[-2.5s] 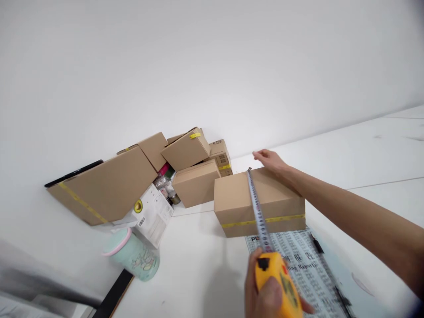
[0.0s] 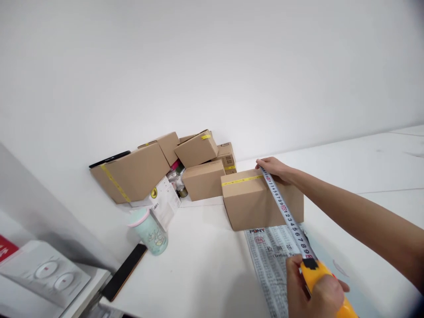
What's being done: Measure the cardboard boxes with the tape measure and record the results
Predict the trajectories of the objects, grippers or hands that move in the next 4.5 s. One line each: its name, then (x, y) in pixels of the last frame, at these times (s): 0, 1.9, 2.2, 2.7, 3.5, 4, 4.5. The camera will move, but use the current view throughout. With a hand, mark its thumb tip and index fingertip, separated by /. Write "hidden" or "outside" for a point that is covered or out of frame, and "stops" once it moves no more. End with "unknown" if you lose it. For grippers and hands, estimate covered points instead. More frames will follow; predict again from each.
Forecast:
yellow tape measure: (326, 287) (335, 297) (335, 305) (209, 207) (233, 241) (251, 198) (256, 195)
cardboard box with yellow tape: (262, 200) (262, 200) (262, 200) (262, 200) (268, 203) (275, 204) (275, 204)
black and clear pen: (308, 242) (308, 242) (308, 242) (308, 242) (308, 242) (335, 284) outside
left hand: (329, 274)/(321, 270) outside/(282, 249) outside/(282, 249) (207, 197)/(212, 199) (241, 239)/(236, 229) (264, 206)/(249, 179) (329, 275)/(326, 249)
right hand: (257, 162)/(258, 170) (289, 144)/(288, 143) (322, 249)/(312, 239) (310, 165)/(301, 174) (314, 220)/(313, 208) (308, 258)/(319, 265) (415, 269)/(381, 249)

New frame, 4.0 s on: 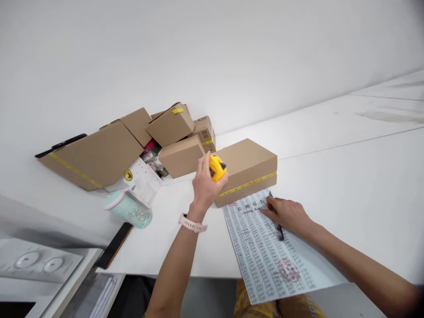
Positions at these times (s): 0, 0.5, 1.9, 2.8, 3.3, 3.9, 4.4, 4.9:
black and clear pen: (276, 221) (347, 195) (291, 181) (286, 177) (285, 177) (286, 176) stops
left hand: (226, 173)/(212, 151) (272, 216)/(273, 199) (272, 222)/(269, 202) unknown
right hand: (262, 207)/(270, 211) (323, 200)/(308, 192) (271, 186)/(280, 193) (268, 185)/(275, 189) stops

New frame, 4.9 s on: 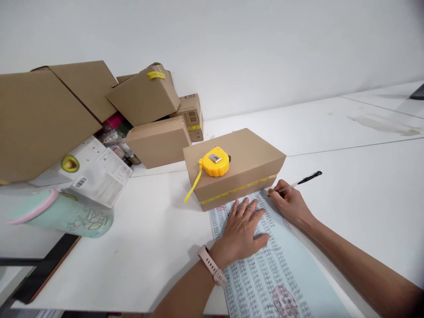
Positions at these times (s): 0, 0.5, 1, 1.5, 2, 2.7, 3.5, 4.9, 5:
yellow tape measure: (216, 163) (216, 163) (216, 163) (216, 163) (216, 163) (216, 163) (242, 177) (169, 173) (167, 173)
black and clear pen: (295, 184) (296, 185) (296, 184) (296, 183) (295, 183) (288, 230) (296, 263) stops
right hand: (268, 190)/(275, 195) (269, 190)/(276, 195) (269, 190)/(276, 195) (270, 190)/(277, 194) (270, 190)/(277, 195) (290, 213)/(276, 206) (302, 157)/(265, 184) (253, 139)/(256, 149) (253, 139)/(256, 149)

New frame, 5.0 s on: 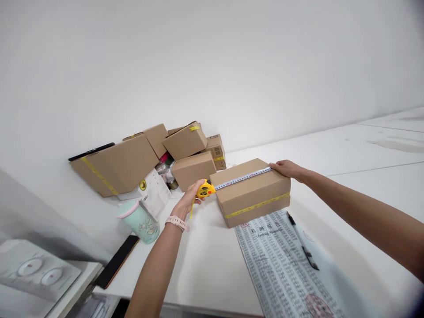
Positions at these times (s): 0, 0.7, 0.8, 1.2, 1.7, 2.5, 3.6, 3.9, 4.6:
yellow tape measure: (205, 190) (206, 197) (206, 198) (206, 201) (203, 193) (250, 244) (268, 226) (269, 225) (210, 217)
left hand: (205, 180)/(208, 185) (206, 186)/(210, 192) (207, 186)/(210, 193) (213, 196)/(214, 200) (207, 183)/(211, 193) (242, 221)/(261, 227) (253, 209)/(266, 213) (258, 207)/(269, 214) (206, 207)/(208, 206)
right hand: (268, 165)/(272, 172) (267, 165)/(270, 172) (267, 165)/(270, 172) (266, 166)/(271, 172) (267, 165)/(271, 172) (258, 150)/(259, 158) (235, 171)/(230, 171) (234, 171)/(229, 171) (280, 166)/(272, 161)

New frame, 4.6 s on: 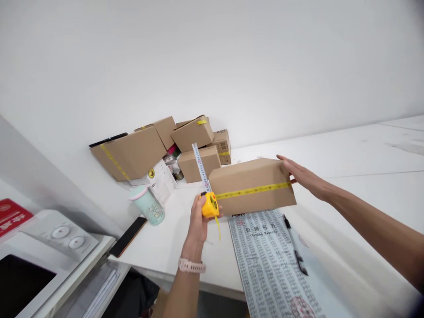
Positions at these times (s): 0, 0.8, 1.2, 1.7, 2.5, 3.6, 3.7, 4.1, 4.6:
yellow tape measure: (210, 206) (269, 251) (271, 260) (272, 260) (211, 227) (272, 288) (274, 282) (227, 193) (228, 181)
black and clear pen: (295, 245) (295, 245) (295, 245) (295, 245) (295, 245) (295, 245) (295, 245) (284, 234) (300, 210)
left hand: (207, 195)/(209, 195) (261, 232)/(261, 228) (263, 241)/(264, 235) (267, 244)/(265, 234) (209, 218)/(207, 212) (285, 317)/(254, 243) (285, 307)/(250, 235) (237, 199)/(224, 180) (259, 203)/(262, 193)
right hand: (282, 162)/(275, 158) (270, 157)/(258, 151) (266, 161)/(249, 157) (264, 161)/(248, 158) (278, 172)/(278, 162) (303, 200)/(295, 201) (290, 217)/(282, 219) (278, 227)/(283, 226) (307, 220)/(309, 214)

